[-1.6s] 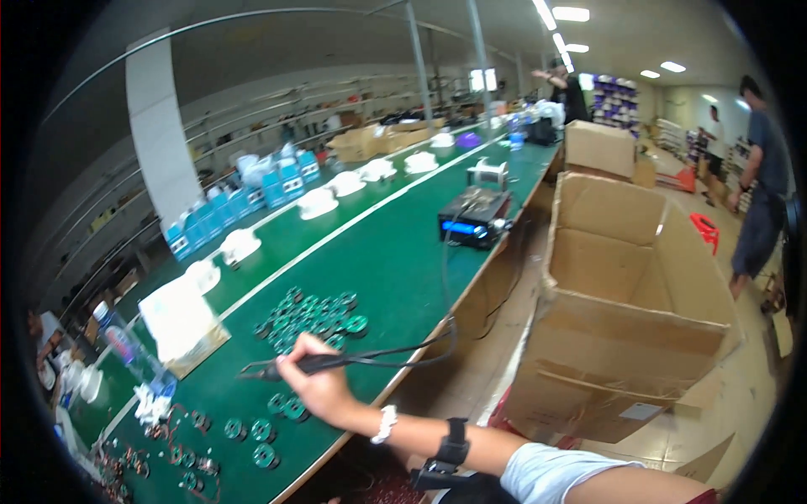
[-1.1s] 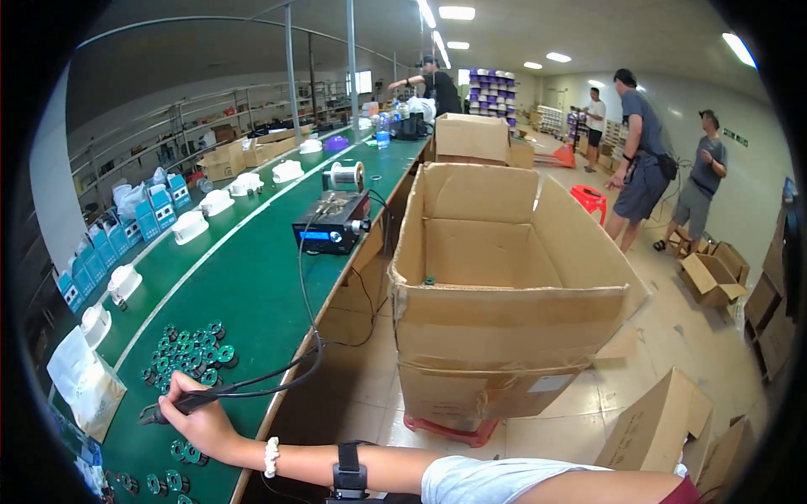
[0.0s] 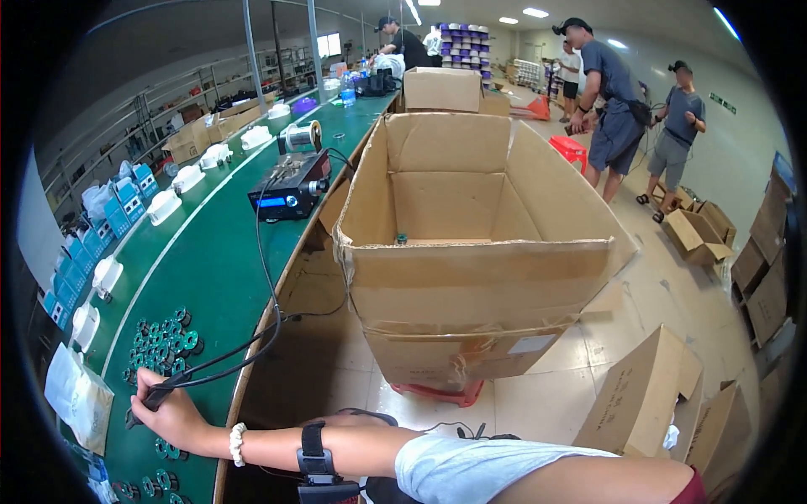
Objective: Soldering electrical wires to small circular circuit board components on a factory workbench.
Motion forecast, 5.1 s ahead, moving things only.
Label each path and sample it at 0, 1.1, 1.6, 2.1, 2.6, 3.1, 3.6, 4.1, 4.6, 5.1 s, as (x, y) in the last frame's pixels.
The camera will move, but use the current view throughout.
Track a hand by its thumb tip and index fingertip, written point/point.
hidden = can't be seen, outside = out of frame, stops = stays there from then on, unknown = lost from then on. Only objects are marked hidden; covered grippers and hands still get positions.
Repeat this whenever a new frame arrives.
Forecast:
black soldering iron: (154, 397) (152, 404) (156, 403) (157, 399) (155, 426) (154, 435) (156, 436) (154, 436) (155, 434) (160, 451)
round green circuit board component: hidden hidden outside outside outside outside outside outside (161, 501) (161, 502)
red and black wire with white plug: hidden hidden hidden hidden hidden hidden (126, 490) hidden (138, 485) outside
right hand: (136, 397)/(149, 398) (133, 400)/(146, 403) (149, 381)/(165, 389) (148, 383)/(164, 385) (144, 409)/(161, 407) (143, 419)/(159, 415) (147, 421)/(163, 416) (144, 419)/(160, 415) (144, 416)/(160, 412) (141, 427)/(161, 423)

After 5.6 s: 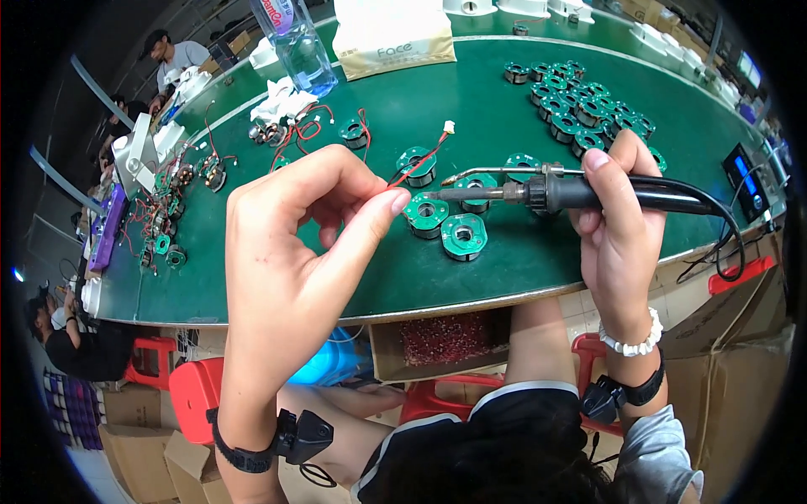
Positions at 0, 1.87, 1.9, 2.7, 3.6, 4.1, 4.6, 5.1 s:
black soldering iron: (561, 193) (538, 207) (539, 207) (534, 209) (538, 210) (536, 210) (567, 197) (581, 190)
red and black wire with white plug: (411, 169) (417, 170) (417, 170) (418, 171) (423, 179) (417, 176) (449, 389) hidden
left hand: (384, 202)/(367, 212) (382, 199)/(370, 203) (382, 199)/(371, 203) (383, 201)/(370, 203) (381, 202)/(363, 212) (379, 201)/(358, 215) (417, 407)/(406, 394) (378, 210)/(354, 207)
right hand: (587, 150)/(613, 189) (572, 163)/(599, 197) (572, 162)/(599, 196) (566, 165)/(595, 199) (570, 167)/(597, 201) (568, 167)/(595, 200) (612, 162)/(626, 197) (631, 161)/(638, 200)

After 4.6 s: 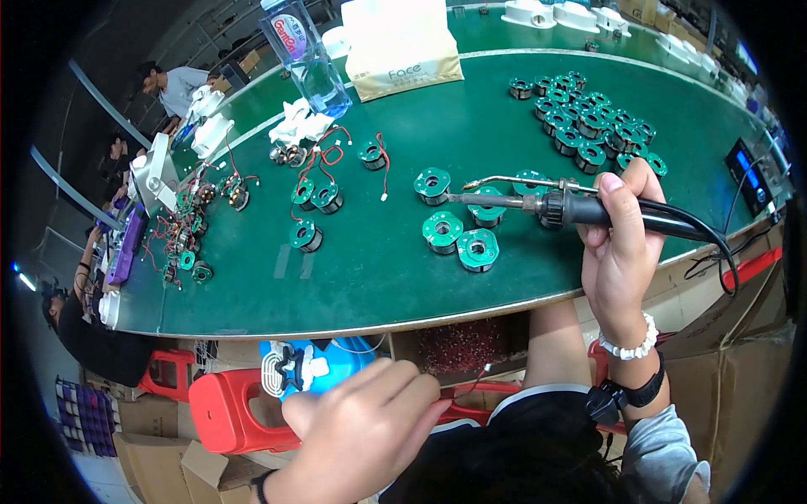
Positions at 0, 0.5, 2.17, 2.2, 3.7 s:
black soldering iron: (570, 209) (582, 201) (483, 247) stops
red and black wire with white plug: (386, 164) (386, 164) (327, 261) (327, 261) hidden
left hand: (437, 407)/(427, 395) (399, 228)/(376, 226) (300, 279)/(296, 253) (300, 279)/(295, 253) unknown
right hand: (609, 173)/(624, 206) (627, 172)/(636, 207) (506, 202)/(543, 234) (505, 202)/(543, 234) (496, 204)/(532, 231)

